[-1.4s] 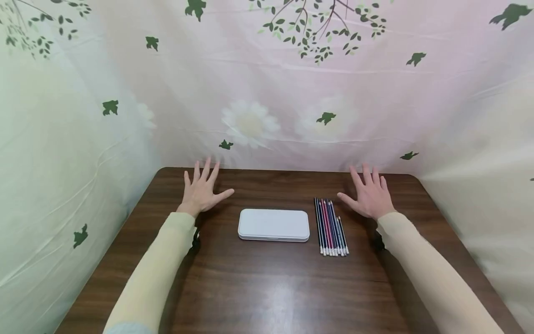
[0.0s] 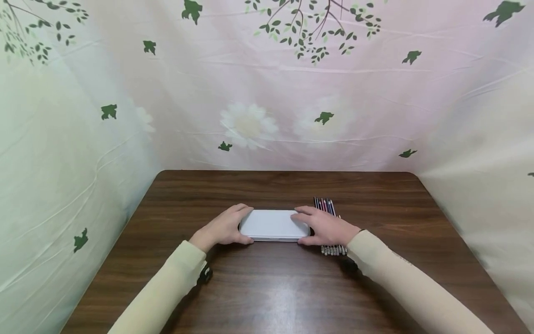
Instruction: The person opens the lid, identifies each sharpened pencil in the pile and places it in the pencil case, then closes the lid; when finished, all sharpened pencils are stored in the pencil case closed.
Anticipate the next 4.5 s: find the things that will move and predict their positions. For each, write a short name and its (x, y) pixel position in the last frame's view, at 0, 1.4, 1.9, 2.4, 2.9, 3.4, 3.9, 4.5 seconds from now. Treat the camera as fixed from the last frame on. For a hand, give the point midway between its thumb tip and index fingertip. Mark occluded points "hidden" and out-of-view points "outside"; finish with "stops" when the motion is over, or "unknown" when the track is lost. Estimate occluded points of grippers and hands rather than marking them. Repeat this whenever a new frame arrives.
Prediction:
white plastic pencil case: (275, 225) (274, 225) (274, 219) (275, 213) stops
left hand: (256, 226) (254, 225) (251, 222) (248, 219) (251, 226) stops
right hand: (299, 232) (301, 222) (307, 200) (309, 190) (309, 202) (309, 205) (327, 206) (349, 226)

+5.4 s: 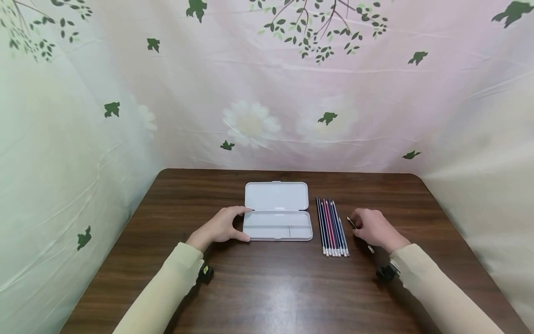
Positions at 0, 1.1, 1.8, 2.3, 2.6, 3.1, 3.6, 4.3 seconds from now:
short black pencil: (360, 234) (344, 221) (297, 228) (273, 232) (266, 232) stops
right hand: (359, 227) (346, 222) (295, 229) (275, 235) (269, 234) (285, 228) (311, 223) (345, 226)

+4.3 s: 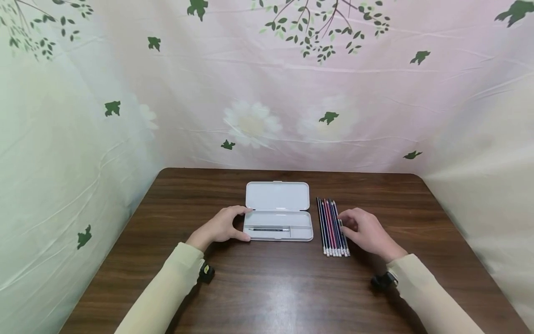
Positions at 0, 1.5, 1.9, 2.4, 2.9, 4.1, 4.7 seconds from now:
short green pencil: (345, 237) (354, 237) (355, 237) (353, 228) (335, 222) (280, 230) (268, 231)
right hand: (346, 226) (355, 233) (357, 232) (353, 226) (338, 222) (284, 231) (270, 232)

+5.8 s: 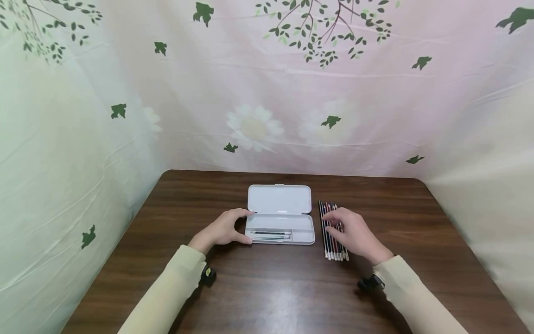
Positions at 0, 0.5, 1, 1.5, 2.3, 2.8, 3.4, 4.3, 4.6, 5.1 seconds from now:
long purple-blue pencil: (341, 231) (341, 231) (341, 231) (345, 232) (349, 231) (353, 232) (336, 223) (297, 224) (285, 223) (278, 225)
right hand: (330, 225) (345, 229) (347, 230) (350, 229) (353, 231) (356, 232) (342, 225) (306, 227) (293, 225) (286, 228)

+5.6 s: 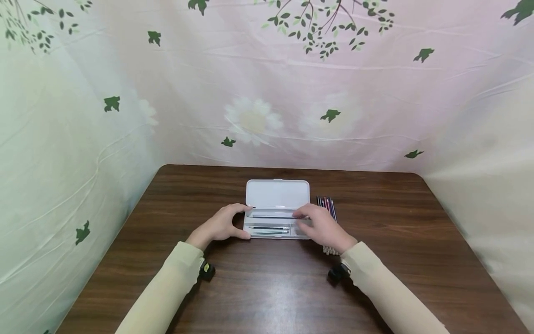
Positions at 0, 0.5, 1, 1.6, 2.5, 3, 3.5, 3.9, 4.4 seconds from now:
long dark navy pencil: (337, 226) (337, 226) (337, 226) (338, 226) (347, 225) (351, 225) (351, 225) (336, 220) (308, 219)
right hand: (299, 220) (323, 221) (343, 223) (344, 223) (349, 223) (353, 224) (351, 224) (337, 221) (314, 219)

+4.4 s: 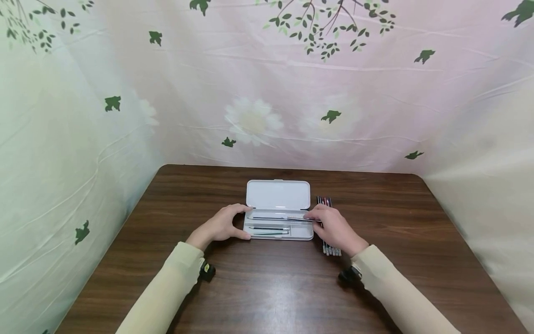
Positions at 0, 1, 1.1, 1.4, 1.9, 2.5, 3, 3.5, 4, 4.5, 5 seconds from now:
long dark navy pencil: (309, 220) (277, 221) stops
right hand: (314, 220) (281, 222) (281, 222) (287, 223) (309, 224) (334, 228) (336, 228) (338, 227) (335, 224) (342, 226) (345, 226)

